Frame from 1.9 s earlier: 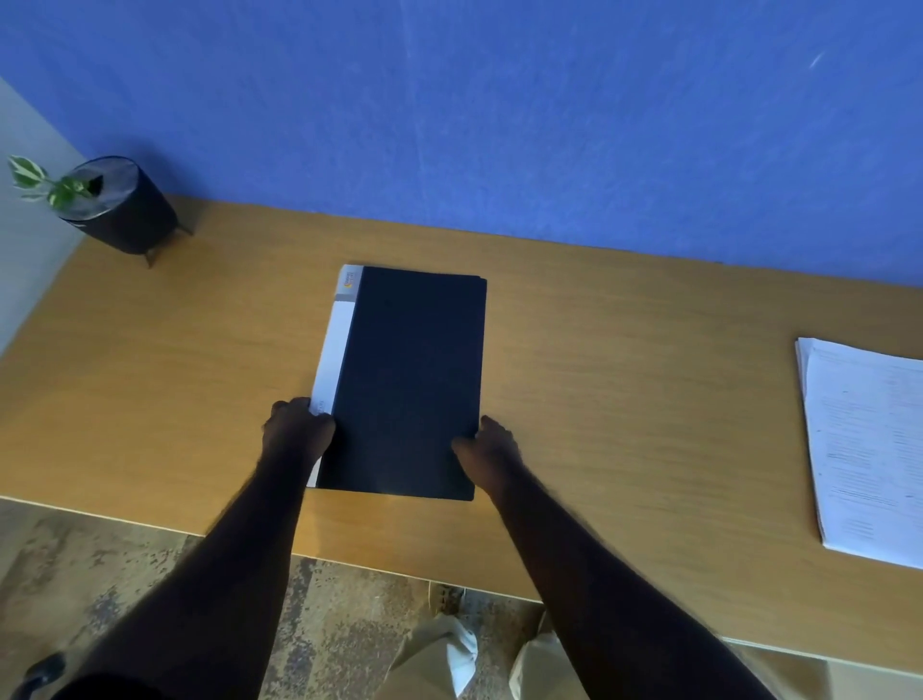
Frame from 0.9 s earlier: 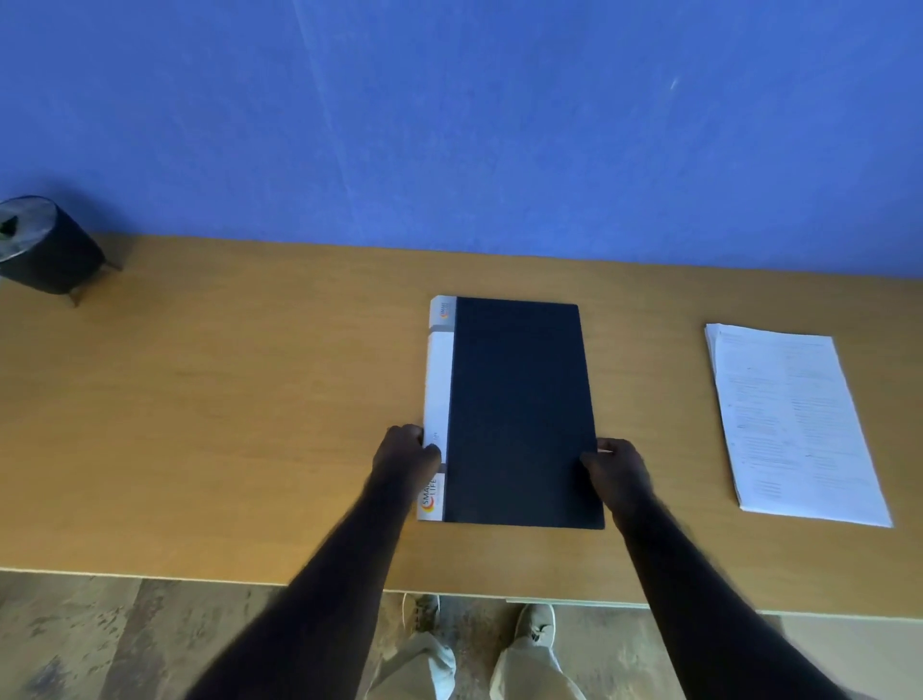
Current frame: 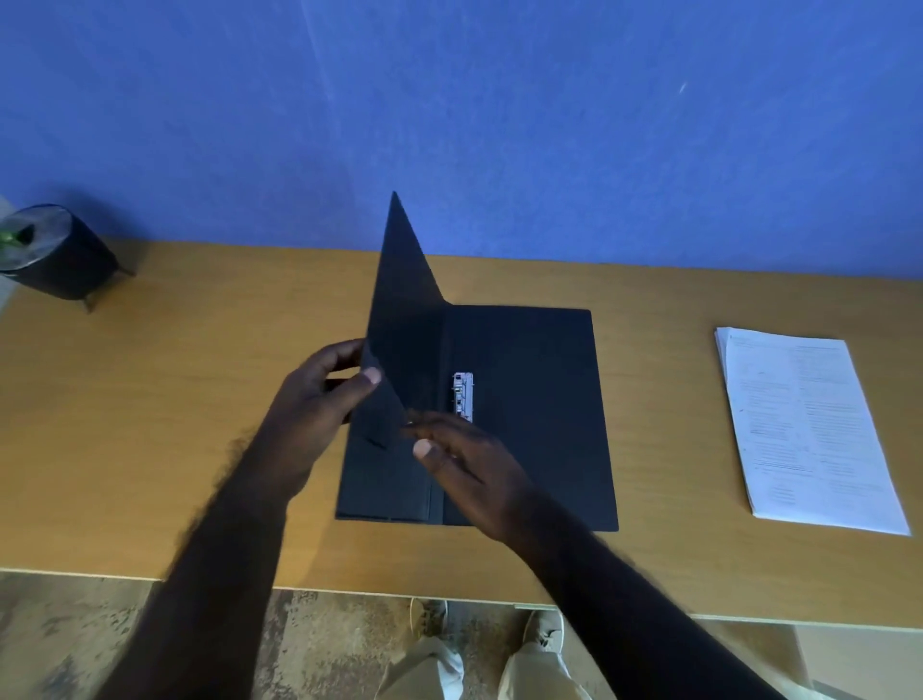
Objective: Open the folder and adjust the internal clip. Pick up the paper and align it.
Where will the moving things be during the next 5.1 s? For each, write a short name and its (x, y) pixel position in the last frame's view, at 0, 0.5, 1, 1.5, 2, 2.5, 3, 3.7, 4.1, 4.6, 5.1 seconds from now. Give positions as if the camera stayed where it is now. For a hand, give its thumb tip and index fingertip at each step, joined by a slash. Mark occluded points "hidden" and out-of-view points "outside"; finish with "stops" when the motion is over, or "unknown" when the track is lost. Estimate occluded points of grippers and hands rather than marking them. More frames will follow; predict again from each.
black clip folder: (469, 407) (437, 409) (442, 411) stops
left hand: (372, 366)/(377, 340) (257, 427)/(267, 398) (280, 444)/(272, 443) (456, 415)/(425, 370) (455, 420)/(423, 375) (460, 417)/(424, 377) (461, 398)/(457, 380) (447, 366)/(455, 366) (463, 371)/(469, 360) (607, 398)/(600, 361) (730, 449)/(716, 408)
right hand: (421, 443)/(402, 428) (545, 481)/(564, 435) (544, 492)/(563, 441) (544, 493)/(563, 442) (544, 494)/(562, 442) (544, 492)/(562, 441) (543, 493)/(561, 441) (543, 493)/(562, 441) (546, 486)/(569, 436) (652, 466)/(680, 424) (781, 475)/(821, 447)

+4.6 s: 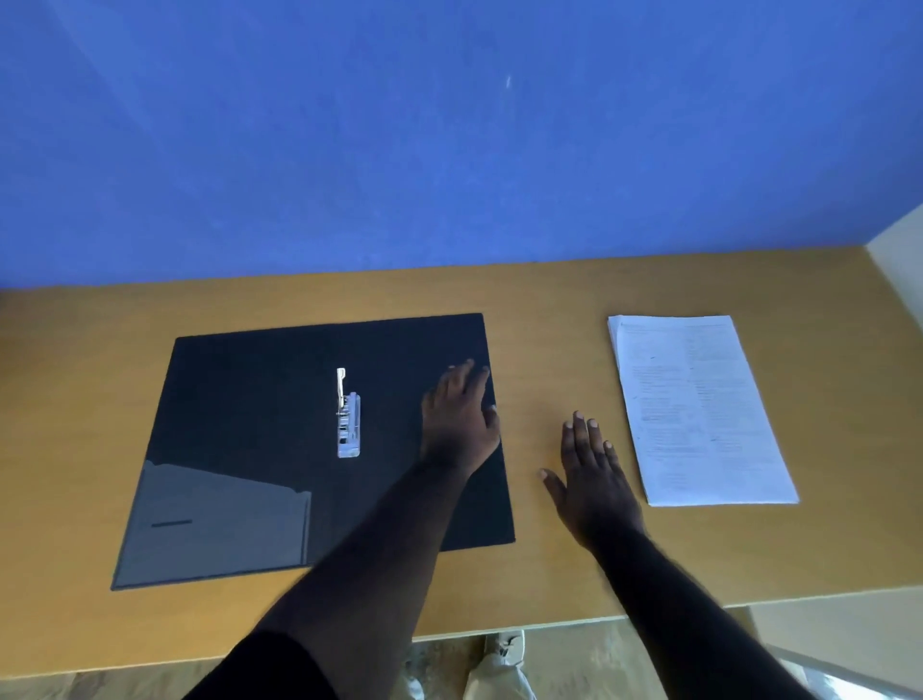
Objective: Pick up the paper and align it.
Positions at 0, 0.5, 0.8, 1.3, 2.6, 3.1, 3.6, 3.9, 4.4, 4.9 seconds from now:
stack of printed white papers: (695, 407) (695, 407) (695, 407) (687, 410) (647, 377) (653, 380) (658, 381) (656, 379) (649, 370) (527, 408)
left hand: (489, 405)/(481, 367) (617, 442)/(604, 400) (645, 461)/(627, 422) (630, 443)/(639, 435) (558, 369)/(562, 343) (570, 374)/(573, 343) (585, 299)/(603, 293) (574, 297)/(598, 285) (573, 289)/(594, 279) (445, 356)/(453, 342)
right hand: (543, 469)/(570, 421) (670, 460)/(707, 426) (741, 465)/(792, 450) (750, 482)/(751, 479) (679, 411)/(693, 371) (677, 409)/(687, 371) (675, 408)/(683, 369) (674, 406)/(684, 366) (660, 411)/(669, 380) (568, 422)/(556, 402)

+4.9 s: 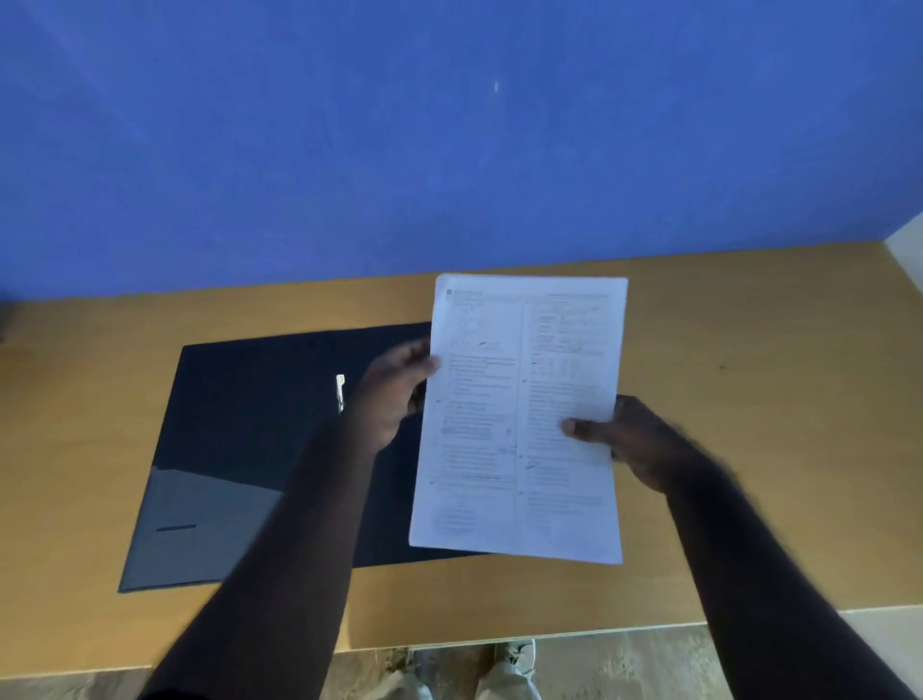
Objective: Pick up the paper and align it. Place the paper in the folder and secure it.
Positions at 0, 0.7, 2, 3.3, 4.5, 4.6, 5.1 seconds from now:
stack of printed white papers: (522, 414) (441, 455) (426, 434) (427, 435) (419, 433) stops
left hand: (438, 362)/(447, 349) (343, 438)/(352, 436) (322, 388)/(333, 411) (330, 424)/(331, 418) stops
right hand: (563, 429)/(552, 408) (476, 462)/(471, 446) (454, 436)/(455, 424) (476, 386)/(481, 369) (502, 517)/(501, 503) (500, 516)/(500, 503) (442, 496)/(451, 446)

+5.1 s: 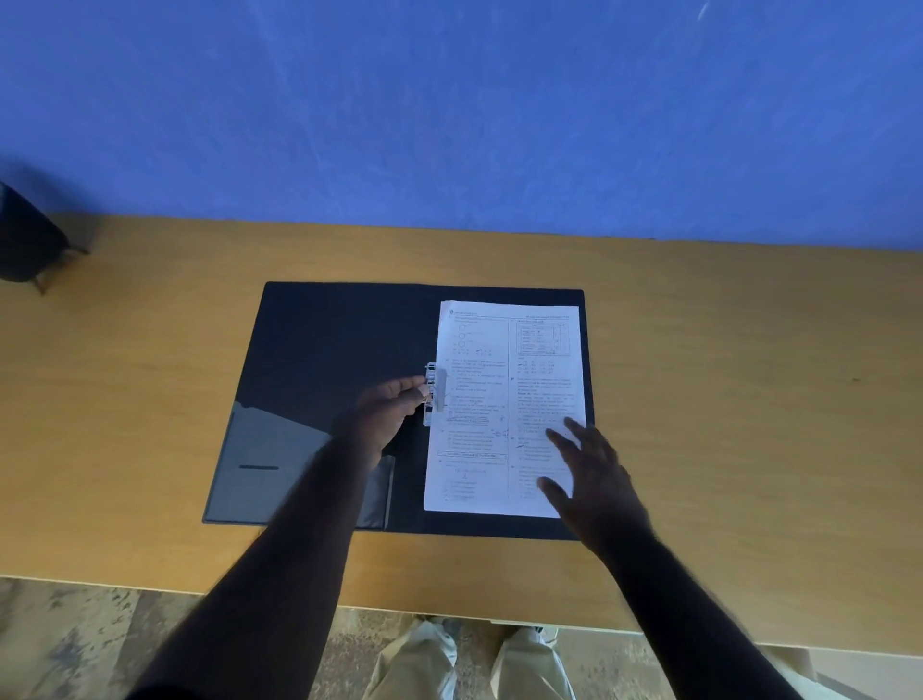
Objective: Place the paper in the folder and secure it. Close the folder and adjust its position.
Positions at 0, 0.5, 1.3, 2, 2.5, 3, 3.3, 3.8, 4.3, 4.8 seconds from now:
black clip folder: (414, 407) (414, 407) (414, 407) (430, 411) (446, 416) (524, 410) (519, 412) (521, 413) (504, 416) (420, 398)
left hand: (425, 388)/(429, 379) (431, 408)/(401, 427) (395, 397)/(384, 424) unknown
right hand: (542, 477)/(552, 426) (516, 483)/(525, 415) (518, 481)/(527, 416) unknown

